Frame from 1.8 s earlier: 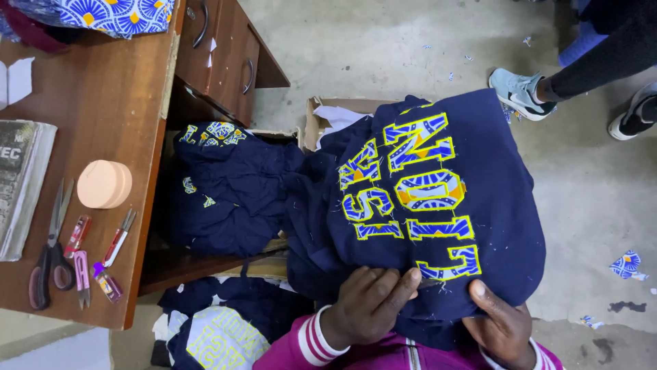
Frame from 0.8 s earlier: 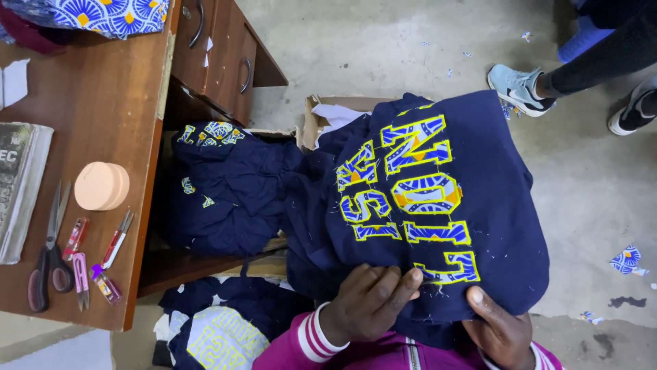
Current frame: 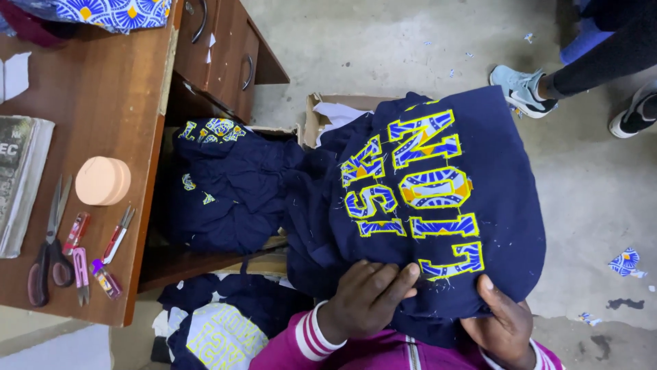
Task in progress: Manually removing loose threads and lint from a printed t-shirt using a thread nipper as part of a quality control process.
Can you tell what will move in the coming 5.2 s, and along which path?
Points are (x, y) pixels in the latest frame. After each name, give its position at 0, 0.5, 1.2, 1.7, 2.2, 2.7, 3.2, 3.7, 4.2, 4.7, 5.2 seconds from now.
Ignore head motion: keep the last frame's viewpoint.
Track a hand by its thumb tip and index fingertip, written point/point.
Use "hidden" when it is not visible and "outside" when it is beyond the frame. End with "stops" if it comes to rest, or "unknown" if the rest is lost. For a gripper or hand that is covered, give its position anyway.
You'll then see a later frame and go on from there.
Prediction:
purple thread nipper: (414, 280) (414, 279) (407, 273) (391, 254) (397, 261) (405, 265) (405, 266) (416, 270) stops
left hand: (415, 290)/(415, 270) (413, 286)/(416, 271) (409, 285)/(415, 261) (392, 259)/(420, 257) (397, 268)/(420, 264) (409, 265)/(413, 256) (408, 267)/(414, 256) (422, 276)/(424, 260) (418, 271)/(425, 259) (425, 274)/(429, 262) (422, 270)/(425, 258)
right hand: (485, 276)/(475, 236) (483, 273)/(472, 233) (484, 280)/(471, 239) (484, 281)/(464, 242) (485, 281)/(467, 244) (481, 282)/(467, 243) (477, 284)/(463, 248) (468, 291)/(485, 240) (464, 291)/(472, 245) (463, 292)/(465, 250) (460, 295)/(462, 253)

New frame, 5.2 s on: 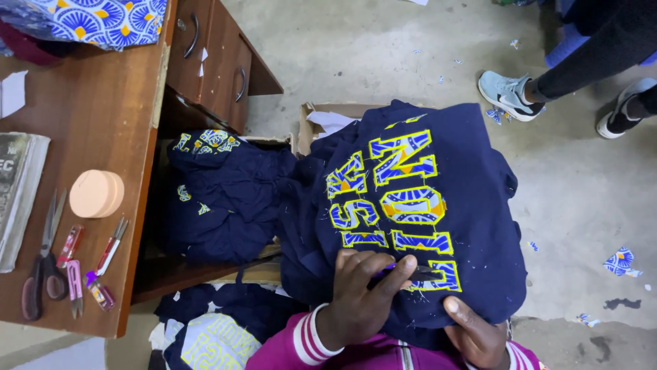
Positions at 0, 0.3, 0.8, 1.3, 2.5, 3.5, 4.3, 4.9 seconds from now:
navy ISK LIONS printed shirt: (391, 206) (391, 203) (394, 205) (396, 213) (403, 229) (402, 234) (400, 248) (423, 203)
purple thread nipper: (402, 271) (405, 271) (408, 273) (412, 273) (398, 264) (408, 270) (426, 300) (417, 290)
left hand: (409, 273)/(410, 261) (403, 280)/(416, 261) (413, 280)/(420, 265) (422, 288)/(432, 269) (419, 272)/(424, 252) (417, 276)/(425, 260) (430, 305)/(424, 272) (418, 320)/(397, 276)
right hand: (449, 297)/(451, 256) (449, 296)/(449, 249) (452, 296)/(456, 263) (562, 270)/(486, 227) (470, 254)/(458, 228) (466, 262)/(459, 234) (469, 240)/(468, 209) (441, 277)/(445, 249)

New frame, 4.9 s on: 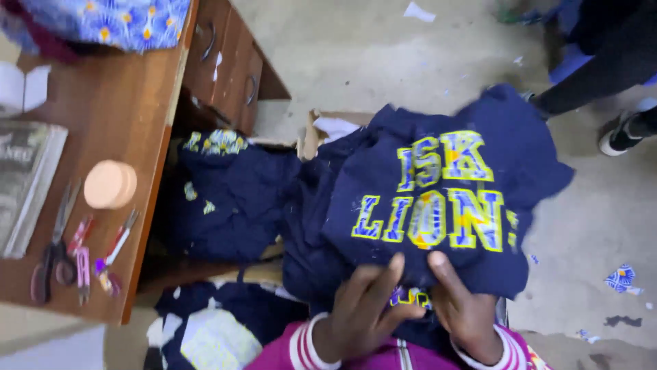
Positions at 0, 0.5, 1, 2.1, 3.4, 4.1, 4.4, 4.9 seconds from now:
navy ISK LIONS printed shirt: (423, 199) (430, 216) (430, 220) (431, 223) (434, 229) (434, 233) (435, 230) (431, 225)
purple thread nipper: (414, 280) (409, 273) (416, 280) (416, 281) (414, 282) (415, 281) (412, 277) (432, 285)
left hand: (414, 308)/(395, 264) (411, 283)/(412, 254) (413, 289)/(412, 265) (411, 291)/(411, 276) (409, 291)/(409, 273) (405, 287)/(413, 272) (409, 283)/(411, 266) (431, 299)/(425, 275)
right hand: (438, 274)/(444, 246) (441, 280)/(464, 244) (440, 284)/(456, 250) (441, 291)/(455, 262) (447, 303)/(461, 279) (446, 326)/(454, 307) (450, 315)/(470, 283) (445, 295)/(458, 270)

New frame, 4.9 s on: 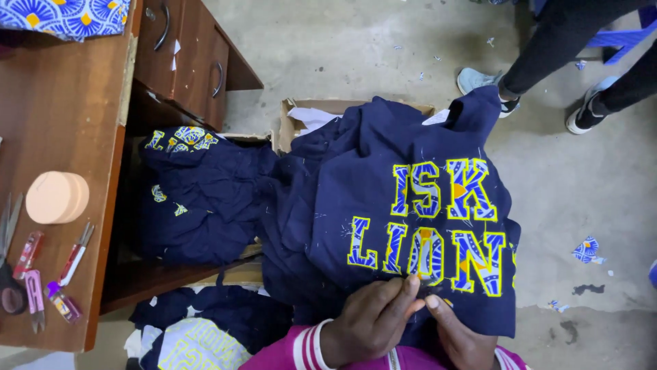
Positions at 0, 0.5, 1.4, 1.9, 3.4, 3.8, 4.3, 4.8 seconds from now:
navy ISK LIONS printed shirt: (415, 223) (411, 225) (406, 226) (404, 224) (404, 226) stops
purple thread nipper: (420, 291) (416, 290) (419, 296) (415, 301) (415, 302) (418, 300) (405, 298) (402, 298)
left hand: (419, 304)/(413, 282) (415, 299)/(409, 277) (427, 308)/(412, 282) (420, 311)/(405, 286) (420, 315)/(404, 292) (425, 311)/(409, 291) (409, 308)/(394, 289) (404, 308)/(390, 290)
right hand: (433, 295)/(445, 268) (426, 306)/(426, 290) (455, 296)/(432, 267) (452, 298)/(435, 267) (455, 298)/(435, 267) (457, 297)/(422, 278) (446, 301)/(442, 263) (441, 304)/(461, 263)

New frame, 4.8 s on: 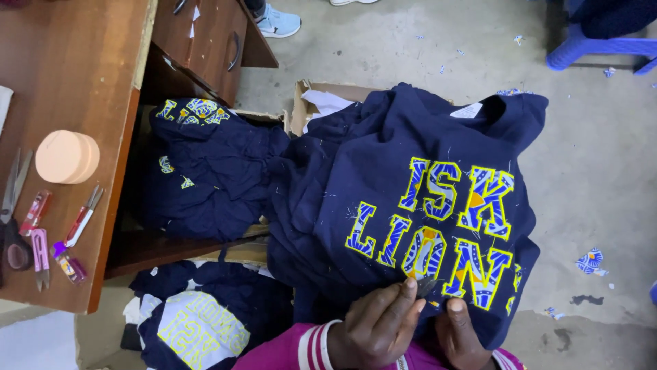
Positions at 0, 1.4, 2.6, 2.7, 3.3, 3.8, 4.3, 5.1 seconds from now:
navy ISK LIONS printed shirt: (421, 223) (424, 185) (398, 231) stops
purple thread nipper: (422, 291) (356, 247) (387, 244) (386, 243) (397, 240) (388, 242) (382, 239) (379, 227)
left hand: (421, 301)/(411, 281) (358, 264)/(359, 240) (391, 254)/(388, 231) (389, 251)/(387, 232) (398, 250)/(396, 232) (388, 249)/(386, 232) (383, 247)/(381, 233) (382, 238)/(379, 219)
right hand: (453, 301)/(477, 262) (464, 280)/(478, 248) (452, 225)/(425, 214) (453, 226)/(425, 213) (455, 224)/(426, 212) (455, 227)/(427, 214) (455, 225)/(429, 210) (455, 268)/(443, 220)

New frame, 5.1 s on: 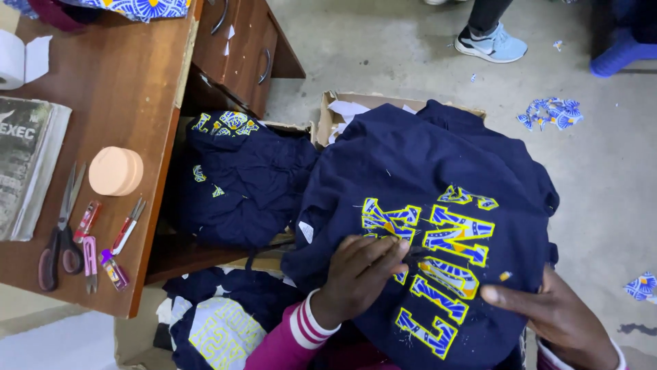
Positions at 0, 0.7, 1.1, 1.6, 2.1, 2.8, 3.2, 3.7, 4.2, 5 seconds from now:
purple thread nipper: (404, 253) (387, 236) (385, 241) (392, 245) (398, 245) (408, 250) (416, 246) (419, 246) (421, 270) (411, 280)
left hand: (408, 264)/(405, 246) (392, 245)/(403, 239) (393, 246)/(398, 237) (396, 248)/(407, 242) (410, 252)/(414, 234) (412, 253)/(422, 238) (417, 254)/(429, 237) (424, 253)/(435, 239) (427, 276)/(433, 255) (414, 294)/(416, 272)
right hand: (485, 296)/(472, 243) (300, 91)/(314, 55) (329, 92)/(333, 69) (427, 299)/(415, 230) (478, 289)/(464, 231) (471, 289)/(464, 234) (472, 293)/(465, 245) (472, 295)/(469, 246) (490, 283)/(472, 242) (485, 280)/(479, 253)

